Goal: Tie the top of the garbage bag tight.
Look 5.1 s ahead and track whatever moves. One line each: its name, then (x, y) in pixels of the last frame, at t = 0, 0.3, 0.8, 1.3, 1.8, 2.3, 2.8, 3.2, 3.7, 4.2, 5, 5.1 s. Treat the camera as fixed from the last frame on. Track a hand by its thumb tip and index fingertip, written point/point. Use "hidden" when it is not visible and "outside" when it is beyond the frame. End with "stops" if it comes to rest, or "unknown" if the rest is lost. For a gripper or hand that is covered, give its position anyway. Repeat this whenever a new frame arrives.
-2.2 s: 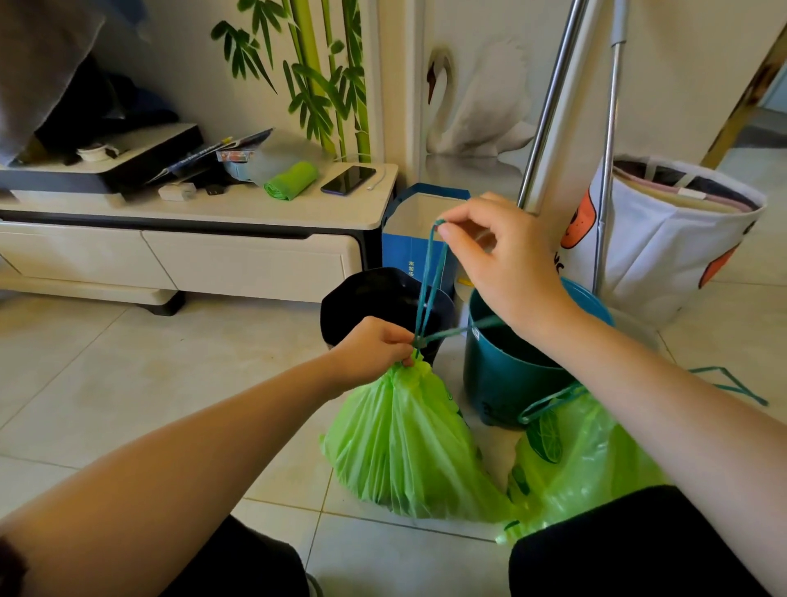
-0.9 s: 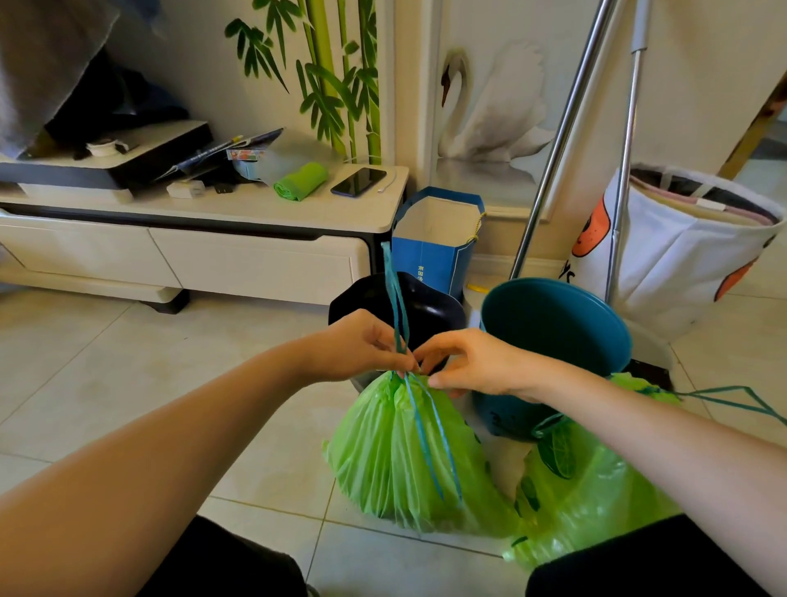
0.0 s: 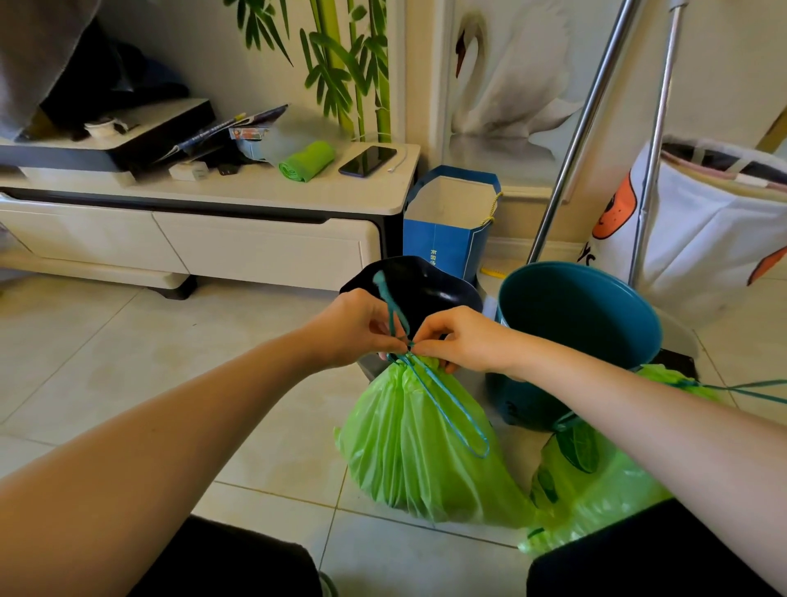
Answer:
left hand: (402, 349)/(399, 344) (396, 347)/(400, 332) (404, 336)/(390, 337) (408, 337)/(405, 333) (406, 337)/(399, 335) (406, 339)/(400, 336) (402, 336)/(400, 333) (398, 338)/(401, 337) (363, 282)/(339, 306) (317, 353)/(295, 361) (425, 240)/(440, 254) (450, 241)/(460, 261)
right hand: (409, 345)/(408, 349) (404, 351)/(403, 352) (411, 341)/(401, 338) (410, 331)/(405, 330) (420, 324)/(417, 324) (420, 305)/(416, 307) (426, 299)/(426, 297) (447, 263)/(429, 272) (486, 253)/(485, 263) (511, 304)/(503, 303) (484, 272)/(469, 247) (480, 275)/(466, 248)

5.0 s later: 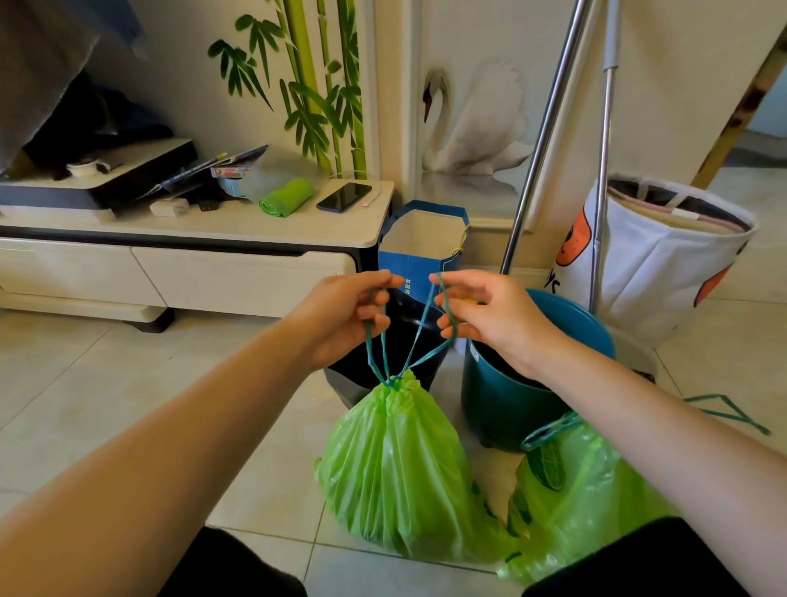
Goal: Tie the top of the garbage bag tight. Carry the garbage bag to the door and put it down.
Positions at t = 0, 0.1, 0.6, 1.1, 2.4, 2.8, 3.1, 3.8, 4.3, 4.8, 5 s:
green drawstring garbage bag: (400, 471) (399, 473) (410, 476) (424, 482) (419, 481) (416, 471) (419, 452) (471, 374) (724, 278) hidden hidden
green drawstring garbage bag: (585, 492) (585, 492) (585, 492) (606, 489) (605, 499) (595, 490) (586, 473) (618, 406) outside hidden hidden
left hand: (390, 275)/(404, 287) (412, 275)/(422, 293) (458, 299)/(452, 309) (514, 334)/(509, 341) (507, 340)/(499, 349) (496, 340)/(487, 350) (483, 321)/(482, 331) (513, 328)/(511, 328) (679, 248)/(675, 236) unknown
right hand: (445, 302)/(431, 280) (441, 306)/(428, 281) (477, 320)/(461, 308) (657, 392)/(648, 392) (588, 408)/(564, 393) (576, 390)/(548, 392) (543, 377)/(526, 370) (604, 314)/(591, 310) outside unknown

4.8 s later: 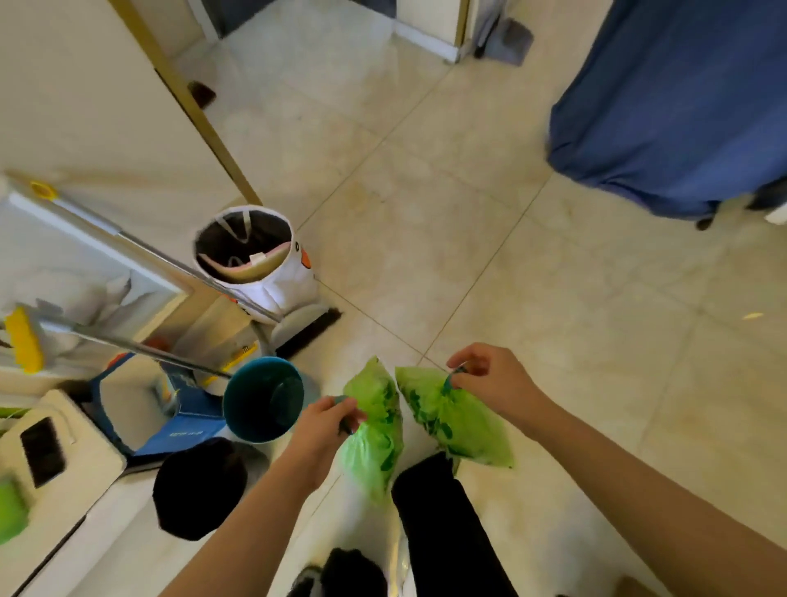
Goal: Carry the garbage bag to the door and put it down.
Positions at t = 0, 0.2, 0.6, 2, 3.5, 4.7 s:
green drawstring garbage bag: (373, 431) (438, 391) (600, 336) outside outside hidden
green drawstring garbage bag: (454, 416) (542, 402) (723, 385) outside outside hidden
left hand: (353, 408)/(357, 416) (433, 364)/(440, 373) (617, 303)/(627, 307) outside unknown
right hand: (451, 380)/(448, 369) (536, 359)/(537, 347) (728, 312)/(730, 301) outside unknown

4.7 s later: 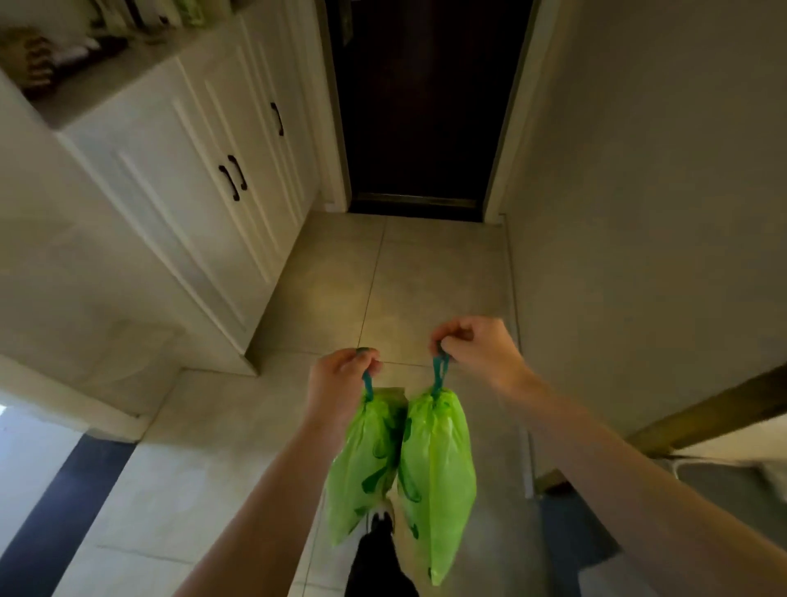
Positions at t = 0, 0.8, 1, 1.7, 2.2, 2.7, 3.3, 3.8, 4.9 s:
green drawstring garbage bag: (365, 462) (394, 201) (402, 162) (379, 89) (368, 83) (358, 91) (348, 124) (347, 137) (331, 148)
green drawstring garbage bag: (437, 478) (435, 191) (439, 147) (402, 79) (388, 75) (377, 75) (375, 109) (380, 128) (344, 146)
left hand: (367, 357)/(380, 357) (394, 151)/(402, 148) (393, 121)/(401, 117) (369, 68)/(373, 66) (357, 67)/(359, 66) (340, 82)/(341, 86) (336, 119)/(337, 124) (334, 134)/(335, 138) (322, 141)/(323, 143)
right hand: (447, 346)/(432, 343) (430, 135)/(430, 125) (425, 100)/(425, 93) (393, 51)/(392, 52) (377, 54)/(375, 53) (367, 64)/(367, 61) (378, 100)/(379, 97) (379, 117)/(379, 114) (343, 136)/(341, 132)

